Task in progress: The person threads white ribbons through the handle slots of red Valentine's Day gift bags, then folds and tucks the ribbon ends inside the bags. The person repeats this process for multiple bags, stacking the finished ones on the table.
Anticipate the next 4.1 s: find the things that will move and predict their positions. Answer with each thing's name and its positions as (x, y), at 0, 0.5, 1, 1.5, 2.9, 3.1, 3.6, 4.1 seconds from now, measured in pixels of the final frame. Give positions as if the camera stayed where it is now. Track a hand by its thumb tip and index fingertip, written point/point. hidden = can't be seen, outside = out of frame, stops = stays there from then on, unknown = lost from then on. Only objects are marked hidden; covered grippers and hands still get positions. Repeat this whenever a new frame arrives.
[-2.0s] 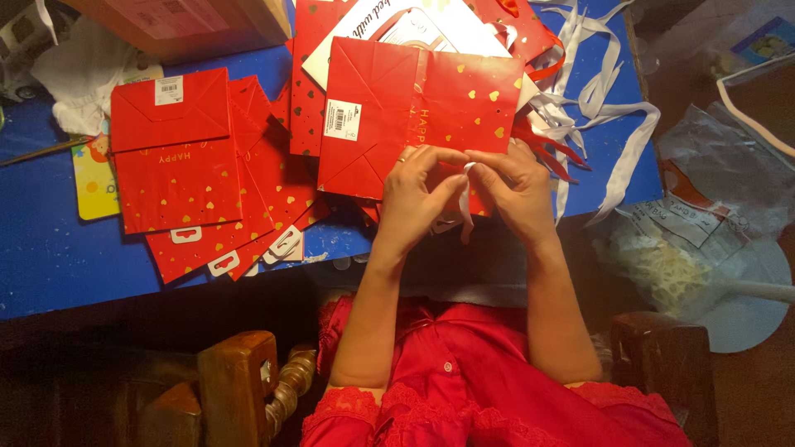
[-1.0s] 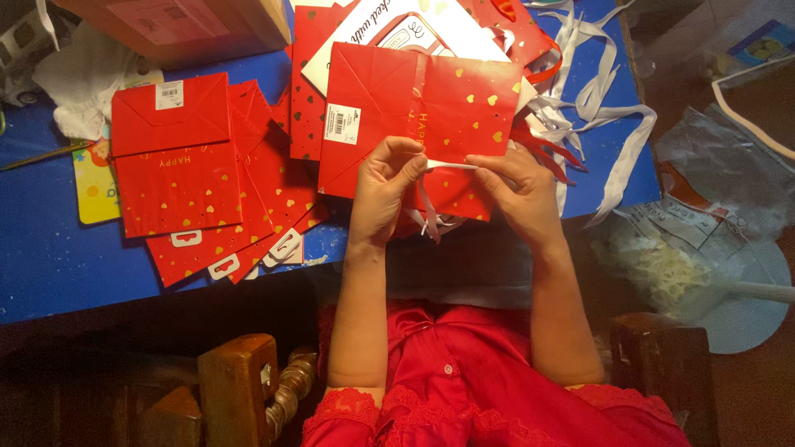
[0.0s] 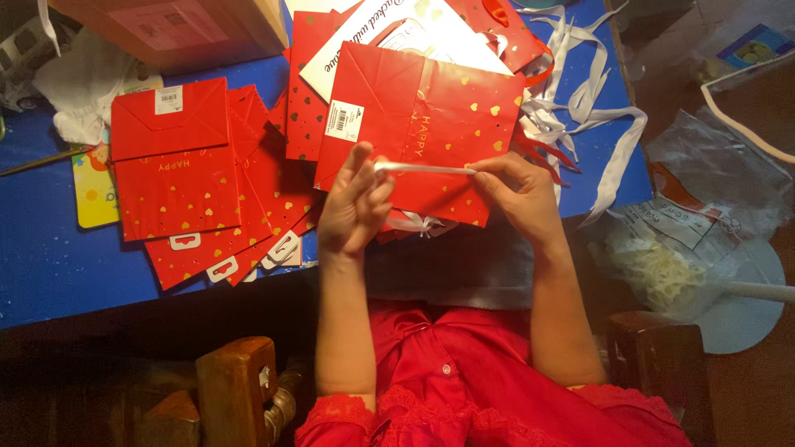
red gift bag with gold hearts: (420, 133) (419, 131) (421, 128) (424, 129) (408, 157) (407, 157) (402, 161) (401, 161)
white ribbon: (410, 168) (360, 178) (365, 184) (370, 180) (401, 140) (403, 135) (403, 134) (408, 128)
left hand: (363, 168)/(367, 147) (225, 195)/(196, 165) (232, 211)/(207, 181) (263, 174)/(224, 145) (468, 146)/(475, 132) (469, 147)/(471, 129) (469, 144)/(475, 137) (477, 145)/(479, 133)
right hand: (478, 176)/(473, 168) (478, 173)/(474, 164) (485, 175)/(493, 141) (490, 186)/(477, 182) (488, 189)/(487, 144) (489, 189)/(485, 149) (483, 142)/(476, 125) (480, 137)/(471, 130)

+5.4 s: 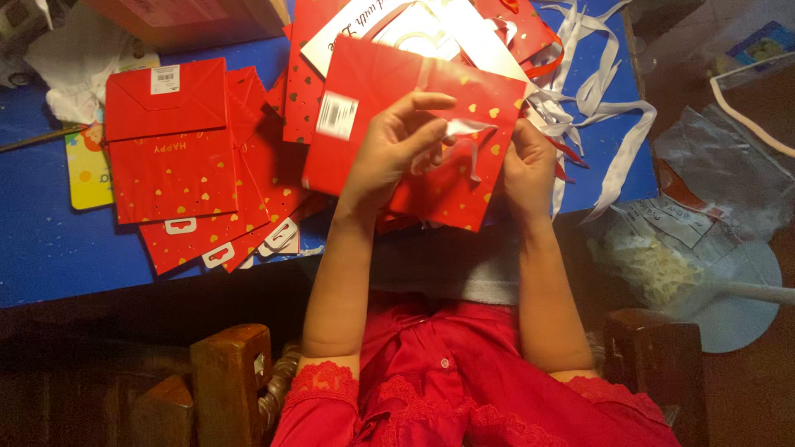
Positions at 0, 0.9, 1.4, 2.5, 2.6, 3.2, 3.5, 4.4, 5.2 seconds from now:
red gift bag with gold hearts: (414, 133) (424, 114) (426, 114) (425, 116) (425, 116) (423, 115) (424, 113) (422, 112) (394, 100)
white ribbon: (462, 129) (453, 113) (474, 126) (477, 135) (475, 134) (486, 144) (488, 143) (563, 131) (441, 128)
left hand: (443, 126)/(451, 105) (422, 111)/(418, 90) (446, 121)/(442, 101) (437, 136)/(441, 108) (447, 135)/(447, 105) (467, 145)/(469, 126) (475, 148)/(474, 135) (477, 163)/(477, 113) (424, 181)/(419, 166)
right hand: (495, 122)/(488, 116) (537, 121)/(532, 116) (588, 131)/(583, 117) (559, 119)/(552, 114) (566, 127)/(557, 120) (551, 120)/(548, 122) (531, 121)/(526, 125) (641, 145)/(618, 135) (451, 187)/(442, 173)

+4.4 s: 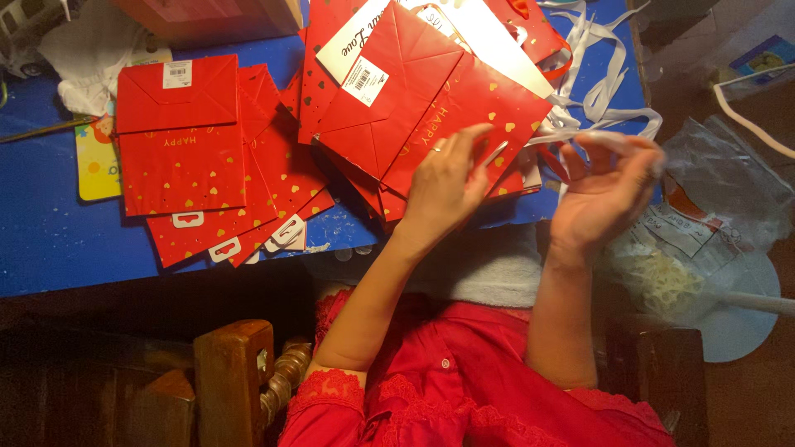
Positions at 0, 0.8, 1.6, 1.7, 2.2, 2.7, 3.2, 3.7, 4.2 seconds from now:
red gift bag with gold hearts: (432, 114) (407, 101) (396, 53) stops
white ribbon: (571, 137) (452, 131) (441, 112) (441, 112) (441, 112) hidden hidden hidden hidden
red gift bag with gold hearts: (181, 135) (181, 135) (181, 135) (181, 135) (168, 122) (357, 88) (414, 99) (430, 99) (422, 90)
white ribbon: (646, 119) (646, 119) (646, 119) (646, 119) (646, 119) (646, 119) (646, 119) (644, 117) (613, 101)
left hand: (486, 166)/(487, 117) (437, 181)/(434, 165) (363, 120)/(358, 111) (285, 134)/(246, 118) (216, 145)/(218, 149) (406, 188)/(377, 150) (444, 172)/(446, 147) (481, 165)/(474, 143) (455, 148)/(455, 126)
right hand: (649, 153)/(626, 142) (460, 189)/(452, 174) (465, 125)/(453, 121) (440, 134)/(428, 111) (361, 176)/(349, 157) (399, 185)/(428, 130) (522, 157)/(514, 141) (600, 126)/(598, 112) (620, 111)/(623, 114)

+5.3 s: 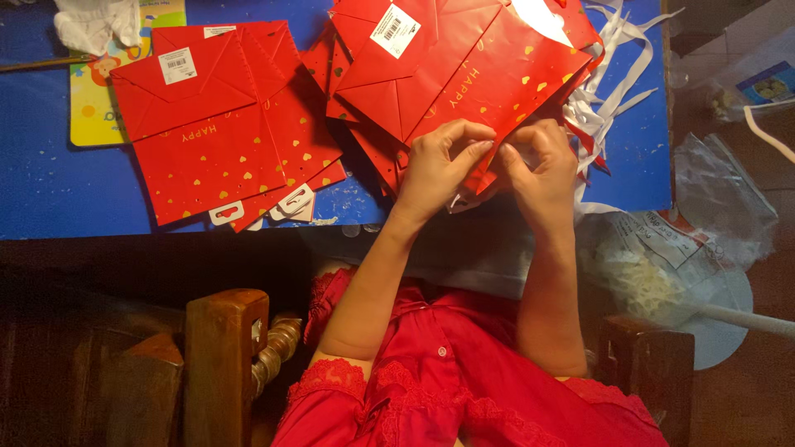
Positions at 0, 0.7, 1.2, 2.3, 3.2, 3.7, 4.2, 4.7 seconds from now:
red gift bag with gold hearts: (457, 84) (463, 86) (467, 86) (473, 90) (460, 108) stops
white ribbon: (534, 159) (483, 133) (466, 127) (477, 131) (464, 112) (489, 121) (466, 114) (447, 109)
left hand: (486, 143)/(490, 134) (487, 142)/(491, 131) (458, 115)/(467, 115) (505, 160)/(506, 150) (505, 144)/(500, 136) (516, 161)/(514, 150) (498, 148)/(496, 143) (453, 124)/(459, 117)
right hand: (502, 149)/(513, 144) (511, 143)/(517, 153) (514, 155)/(516, 136) (538, 152)/(524, 133) (531, 135)/(518, 133) stops

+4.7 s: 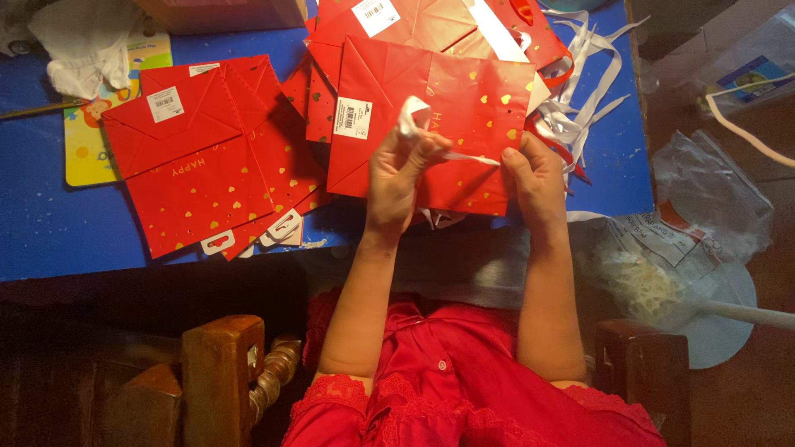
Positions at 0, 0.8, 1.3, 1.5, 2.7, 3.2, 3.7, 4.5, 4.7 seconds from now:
red gift bag with gold hearts: (430, 127) (428, 127) (427, 128) (429, 129) (414, 153) stops
white ribbon: (420, 130) (371, 151) (449, 169) (476, 166) (464, 186) (451, 192) stops
left hand: (427, 143)/(434, 136) (220, 127)/(227, 109) (440, 120)/(442, 96) (479, 126)/(487, 112) (479, 140)/(476, 132) (480, 143)/(481, 140) stops
right hand: (507, 146)/(495, 143) (506, 145)/(496, 145) (503, 146)/(501, 114) (500, 152)/(520, 95) (494, 140)/(489, 128) (509, 121)/(506, 119) (491, 143)/(490, 127) (517, 122)/(515, 124) (498, 140)/(499, 122)

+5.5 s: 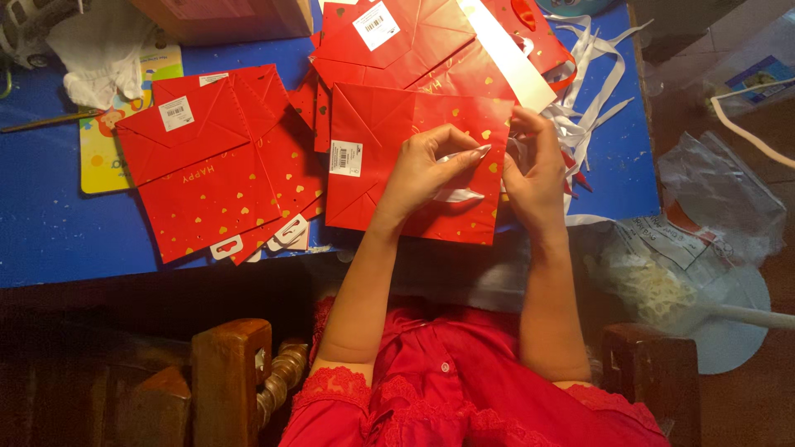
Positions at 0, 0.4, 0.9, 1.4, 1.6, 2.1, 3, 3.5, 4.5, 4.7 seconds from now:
white ribbon: (457, 195) (457, 195) (464, 192) (458, 190) (434, 159) (447, 202) (473, 181) (446, 201) (456, 189) (459, 187)
left hand: (479, 154)/(478, 151) (477, 153)/(479, 149) (479, 154)/(476, 154) (469, 139)/(468, 142) (411, 125)/(423, 128) (403, 138)/(410, 129) (485, 157)/(477, 157) (480, 157)/(477, 154) stops
right hand: (498, 153)/(513, 118) (490, 148)/(496, 134) (512, 134)/(514, 124) (492, 154)/(492, 138) (498, 152)/(494, 137) (486, 153)/(495, 129) (503, 125)/(515, 122) (492, 146)/(492, 142) (496, 140)/(493, 138) (505, 120)/(504, 121)

